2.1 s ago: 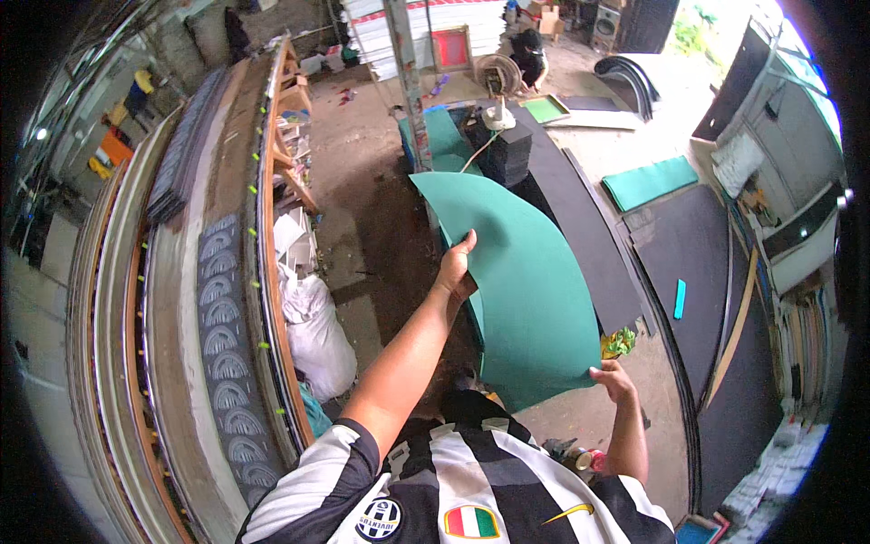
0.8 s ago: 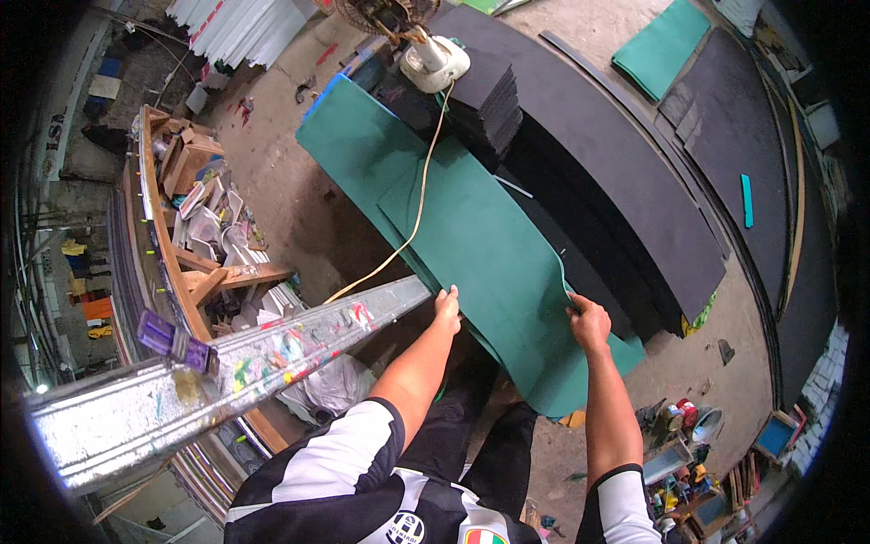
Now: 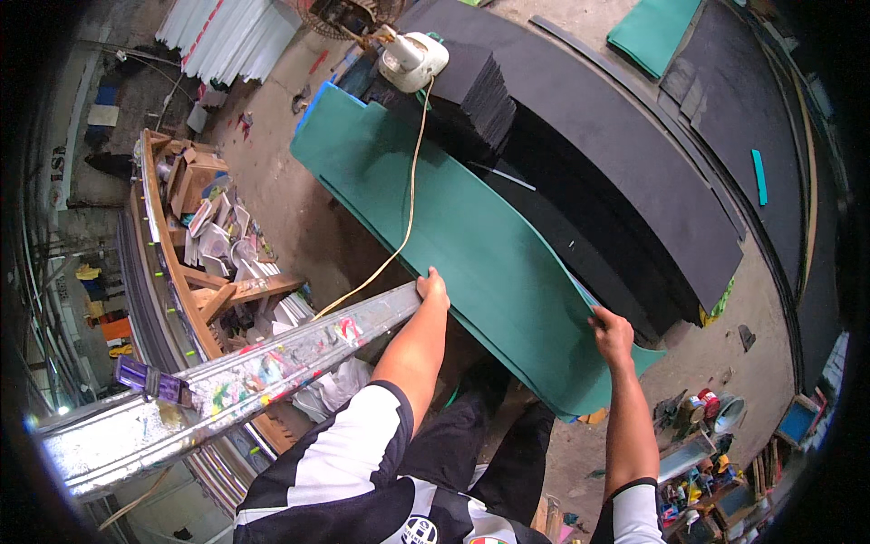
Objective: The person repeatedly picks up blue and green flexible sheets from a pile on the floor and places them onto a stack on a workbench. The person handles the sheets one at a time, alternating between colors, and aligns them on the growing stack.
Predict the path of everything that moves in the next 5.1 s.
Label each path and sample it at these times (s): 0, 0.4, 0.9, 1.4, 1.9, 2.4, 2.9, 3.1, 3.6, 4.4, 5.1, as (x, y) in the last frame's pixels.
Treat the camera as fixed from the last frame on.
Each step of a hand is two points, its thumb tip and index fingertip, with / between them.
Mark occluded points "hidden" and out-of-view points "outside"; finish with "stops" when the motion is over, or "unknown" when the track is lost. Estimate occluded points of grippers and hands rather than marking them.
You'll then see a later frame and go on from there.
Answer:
long green foam sheet: (469, 245) (447, 236) (439, 231) (472, 265) (494, 268) (485, 272) stops
left hand: (430, 265)/(419, 275) (407, 257)/(402, 264) (405, 249)/(396, 258) (391, 250)/(387, 251) (488, 312)/(473, 283) (587, 475)/(594, 455) (636, 535)/(647, 520) (664, 534)/(670, 520) (750, 505)/(756, 492) unknown
right hand: (591, 321)/(596, 306) (610, 338)/(619, 321) (585, 317)/(593, 300) (617, 364)/(624, 356) (611, 363)/(627, 344) (591, 467)/(599, 449) (649, 542)/(665, 531) (676, 536)/(690, 527) (754, 501)/(765, 490) unknown

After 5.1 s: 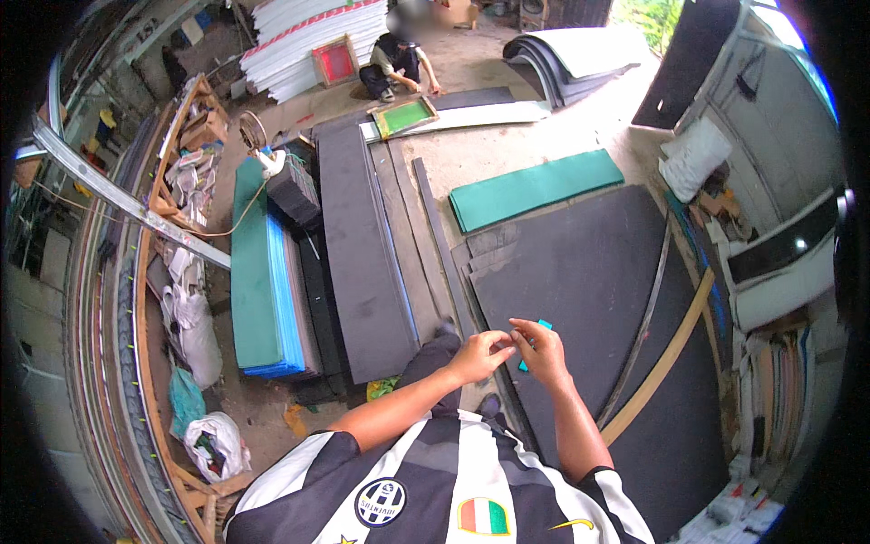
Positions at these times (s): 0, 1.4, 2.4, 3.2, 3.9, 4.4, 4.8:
long green foam sheet: (538, 186) (538, 186) (518, 192) (502, 179) (454, 176) (404, 158) (384, 185)
left hand: (514, 351)/(512, 342) (460, 233)/(459, 232) (476, 222)/(472, 232) (442, 202)/(442, 209) (423, 200)/(427, 192) (362, 157)/(376, 148) (328, 220)/(335, 206)
right hand: (516, 335)/(516, 322) (464, 220)/(471, 211) (476, 231)/(477, 229) (499, 210)/(496, 200) (447, 206)/(444, 203) (481, 206)/(472, 199) (470, 178)/(459, 173)

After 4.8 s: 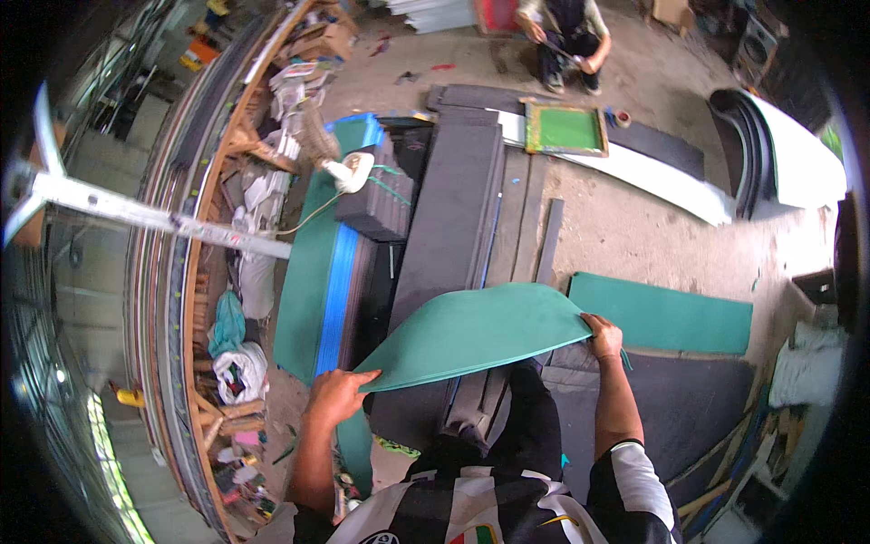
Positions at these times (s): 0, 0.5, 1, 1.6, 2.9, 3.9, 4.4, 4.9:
long green foam sheet: (469, 330) (349, 465) (322, 495) (252, 488) (164, 440) (160, 341) (173, 312) (224, 364)
left hand: (362, 392)/(379, 370) (325, 491)/(325, 474) (332, 527)/(328, 515) (342, 520)/(331, 509) (165, 440)/(166, 423) (138, 354)/(138, 345) (143, 309)/(146, 295) (209, 326)/(219, 328)
right hand: (592, 330)/(585, 316) (529, 362)/(505, 351) (424, 386)/(399, 379) (253, 448)/(238, 440) (178, 426)/(175, 398) (246, 401)/(258, 387) (253, 402)/(263, 397) (240, 458)/(249, 460)

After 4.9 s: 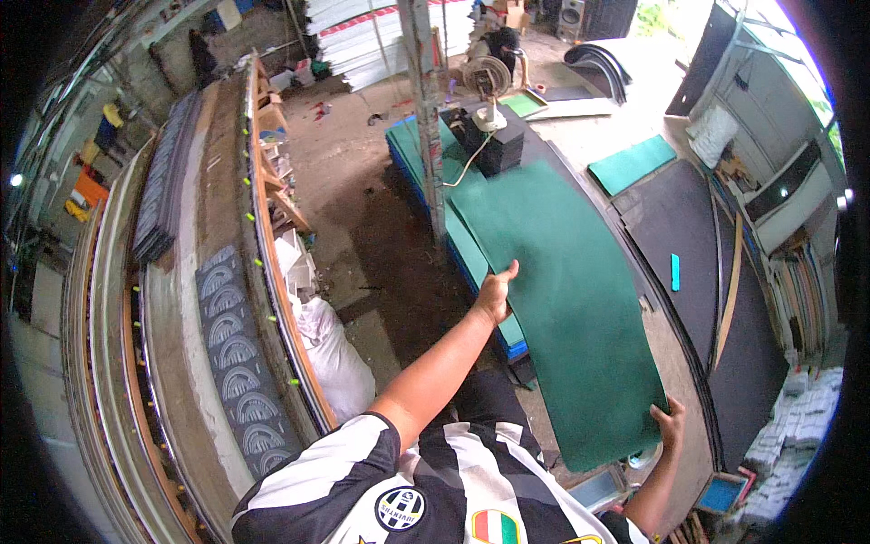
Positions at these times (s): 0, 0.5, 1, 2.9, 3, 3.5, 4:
long green foam sheet: (564, 292) (545, 293) (487, 251) (480, 230) (481, 228) (477, 230) (475, 241)
left hand: (515, 261)/(523, 260) (497, 252)/(503, 255) (461, 251)/(455, 251) (446, 229)/(434, 230) (440, 220)/(429, 221) (442, 228)/(432, 232) (439, 243)/(432, 249)
right hand: (651, 408)/(654, 396) (619, 382)/(623, 368) (570, 330)/(577, 322) (555, 291)/(556, 286) (554, 288)/(555, 283) (544, 277)/(548, 270) (554, 313)/(558, 303)

